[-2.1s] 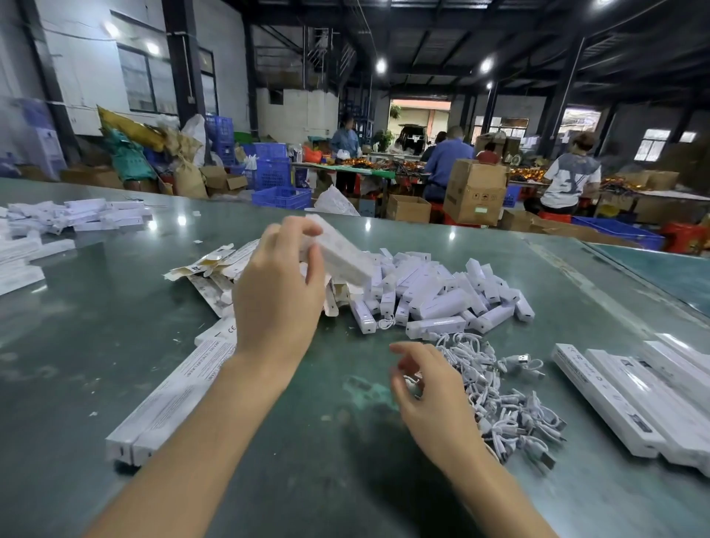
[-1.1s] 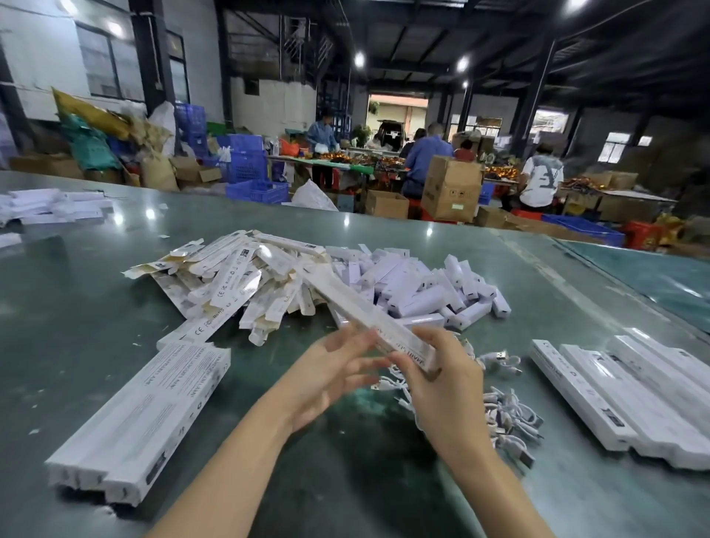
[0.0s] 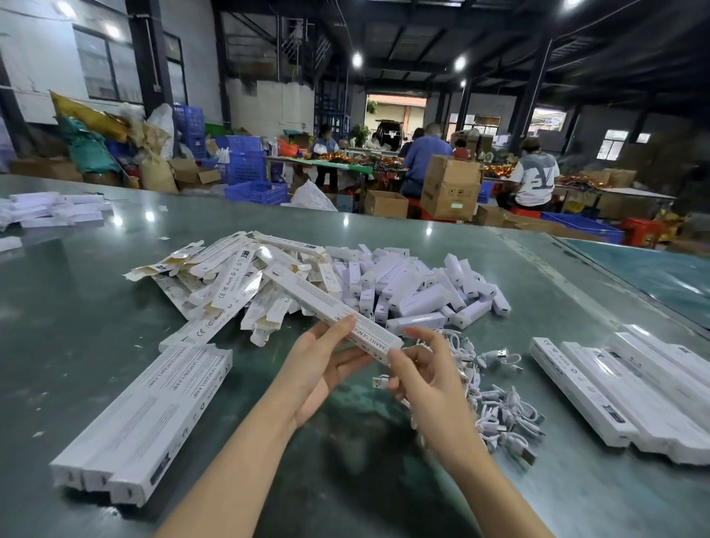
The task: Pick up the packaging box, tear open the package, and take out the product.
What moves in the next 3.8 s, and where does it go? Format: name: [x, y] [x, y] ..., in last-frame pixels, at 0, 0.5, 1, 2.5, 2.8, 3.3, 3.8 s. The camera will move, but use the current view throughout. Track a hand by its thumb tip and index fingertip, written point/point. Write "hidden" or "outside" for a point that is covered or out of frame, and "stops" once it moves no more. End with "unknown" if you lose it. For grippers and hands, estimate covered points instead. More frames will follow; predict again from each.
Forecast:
long white sensor lamp box: [333, 312] [336, 313] [338, 314] [352, 320] [300, 320] stops
white stick lamp: [417, 323] [417, 323] [417, 323] [417, 323] [417, 323] [397, 326] hidden
left hand: [356, 320]/[363, 315] [350, 311]/[367, 316] [355, 312]/[371, 318] [369, 310]/[384, 331] [333, 316]/[336, 330] [324, 313]/[325, 324] [329, 311]/[325, 319]
right hand: [389, 351]/[397, 331] [397, 343]/[383, 344] [400, 341]/[385, 347] [392, 363]/[400, 332] [423, 340]/[430, 321] [396, 299]/[396, 291] [394, 315]/[387, 305]

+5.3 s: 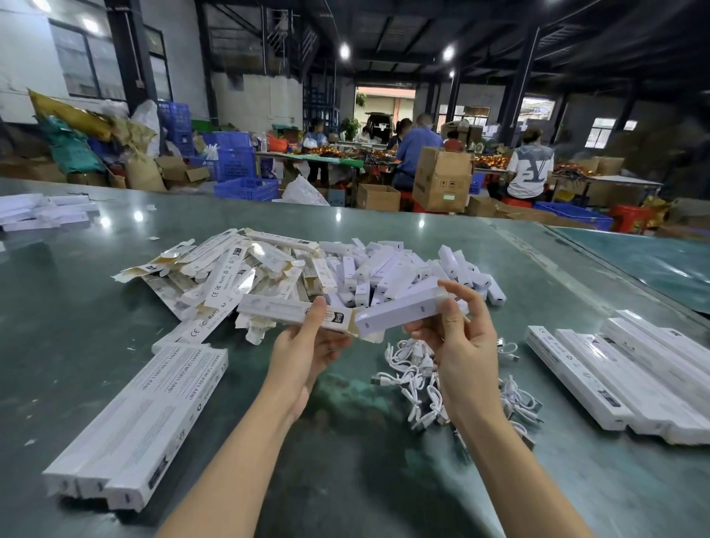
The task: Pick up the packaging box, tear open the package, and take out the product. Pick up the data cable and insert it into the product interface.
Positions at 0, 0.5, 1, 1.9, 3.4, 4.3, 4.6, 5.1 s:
long white sensor lamp box: [297, 313] [310, 313] [330, 316] [324, 316] [330, 311] [343, 324] [337, 323] [306, 308]
white stick lamp: [402, 310] [378, 314] hidden hidden hidden hidden hidden hidden
coiled white USB cable: hidden hidden hidden [424, 336] [387, 338] [388, 338] [395, 332] [406, 299]
left hand: [327, 303]/[340, 314] [332, 297]/[355, 311] [354, 305]/[371, 315] [344, 305]/[362, 323] [320, 288]/[354, 302] [340, 303]/[379, 323] [331, 304]/[355, 318] [302, 291]/[319, 312]
right hand: [446, 295]/[434, 285] [381, 323]/[378, 303] [353, 350]/[350, 352] [414, 335]/[425, 337] [385, 326]/[391, 326] [398, 326]/[399, 326] [404, 333]/[400, 329] [417, 308]/[410, 301]

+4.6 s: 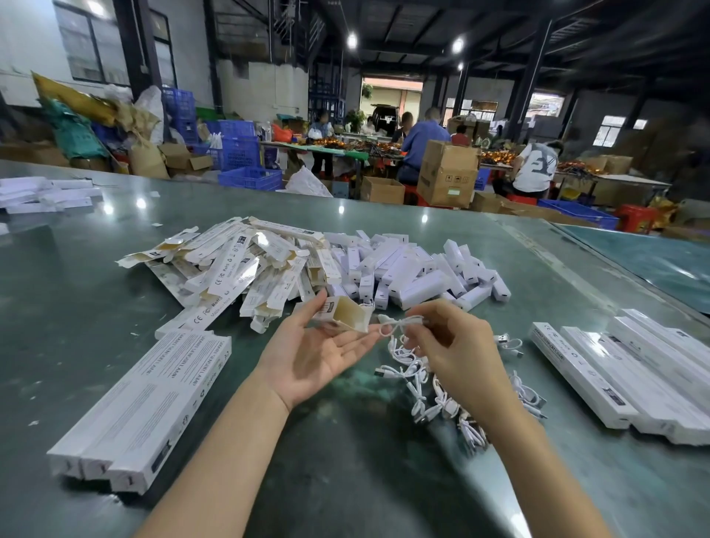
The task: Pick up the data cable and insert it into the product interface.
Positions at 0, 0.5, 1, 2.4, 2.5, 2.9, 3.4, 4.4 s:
long white sensor lamp box: [342, 313] [311, 297] [311, 300] [320, 302] stops
coiled white USB cable: [401, 324] [414, 290] [379, 310] hidden hidden hidden hidden hidden
left hand: [337, 294]/[360, 309] [308, 280]/[324, 301] [322, 284]/[345, 297] [356, 300]/[368, 300] [358, 302]/[368, 303] [353, 299]/[368, 303] [347, 293]/[364, 305] [357, 305]/[365, 297]
right hand: [409, 325]/[406, 321] [424, 300]/[417, 292] [397, 319]/[396, 319] [382, 320]/[383, 316] [382, 321]/[381, 315] [377, 323]/[367, 311] [380, 323]/[382, 316] [388, 314]/[382, 300]

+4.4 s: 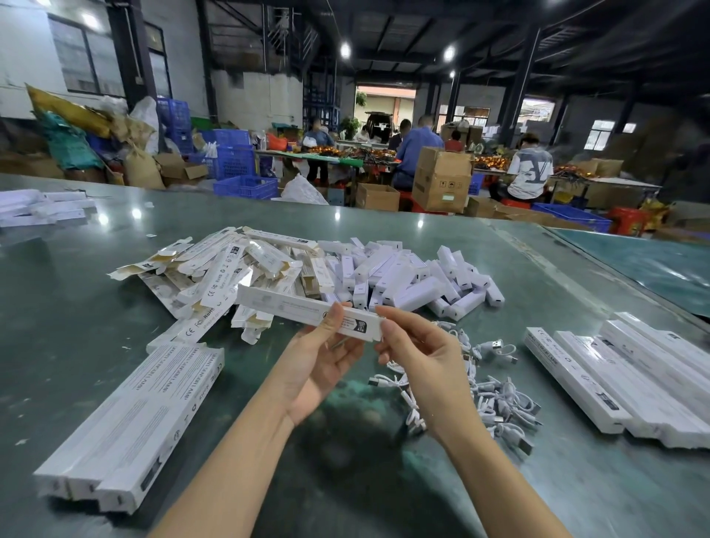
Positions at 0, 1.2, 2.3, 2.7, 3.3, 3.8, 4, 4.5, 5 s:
long white sensor lamp box: [311, 313] [358, 319] [376, 322] [374, 322] [373, 318] [379, 318] [383, 320] [381, 317] [312, 339]
left hand: [348, 316]/[357, 306] [287, 296]/[302, 290] [310, 304]/[315, 289] [298, 295]/[313, 287] [295, 292]/[316, 282] [306, 297]/[321, 281] [311, 299]/[331, 287] [314, 299]/[317, 276] [288, 303]/[306, 293]
right hand: [380, 324]/[374, 310] [411, 340]/[414, 326] [423, 342]/[417, 314] [413, 344]/[412, 316] [413, 342]/[413, 315] [422, 344]/[416, 314] [428, 343]/[421, 313] [422, 342]/[415, 312] [309, 402]/[317, 340]

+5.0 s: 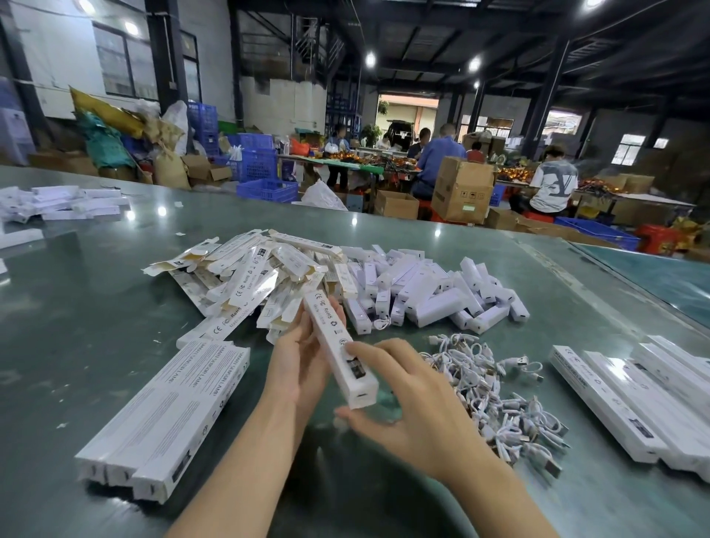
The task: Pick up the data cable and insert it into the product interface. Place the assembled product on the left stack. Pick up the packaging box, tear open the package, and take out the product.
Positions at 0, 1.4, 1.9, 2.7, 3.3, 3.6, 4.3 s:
long white sensor lamp box: [337, 344] [243, 396] [214, 423] stops
long white sensor lamp box: [345, 278] [345, 278] [345, 278] [344, 275] [379, 307] [344, 305] [359, 312]
right hand: [336, 407]/[345, 346] [213, 416]/[252, 379] [216, 416]/[233, 428] [330, 303]/[334, 305] [440, 341]/[439, 347] [410, 338]/[410, 328] [416, 338]/[416, 337]

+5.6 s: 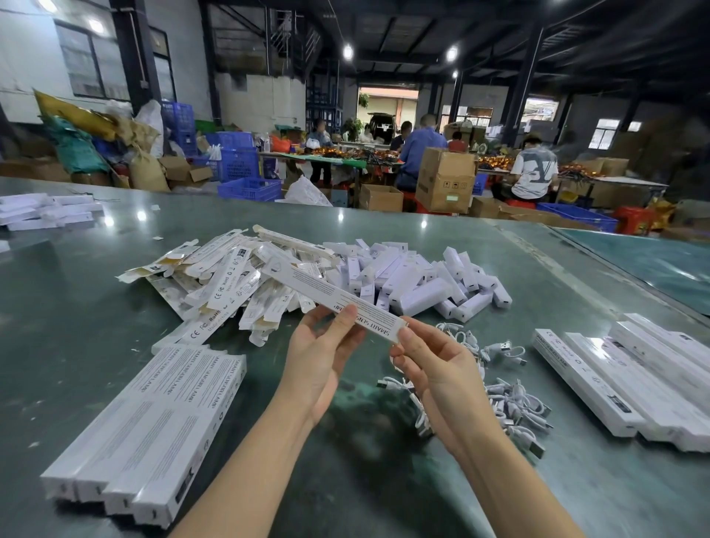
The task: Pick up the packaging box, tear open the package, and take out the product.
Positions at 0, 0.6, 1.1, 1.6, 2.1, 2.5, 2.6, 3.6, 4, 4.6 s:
long white sensor lamp box: [335, 300] [335, 288] [354, 314] [324, 293] [245, 293] [263, 296] [276, 293] [298, 290] [299, 297] [322, 302]
white stick lamp: hidden hidden hidden hidden [380, 300] [378, 301] [404, 309] [411, 322] [412, 317] [399, 318]
left hand: [354, 308]/[348, 295] [360, 302]/[340, 286] [332, 323]/[335, 285] [358, 308]/[363, 329] [291, 296]/[285, 309] [299, 294]/[303, 315] [303, 294]/[311, 318] [325, 297]/[336, 319] [331, 300]/[344, 309] [352, 306]/[365, 313]
right hand: [401, 332]/[393, 320] [394, 334]/[391, 321] [381, 342]/[395, 306] [369, 359]/[381, 319] [327, 329]/[333, 317] [395, 297]/[397, 290] [433, 298]/[432, 300] [444, 311]/[437, 320] [446, 308]/[442, 315] [400, 321]/[408, 298]

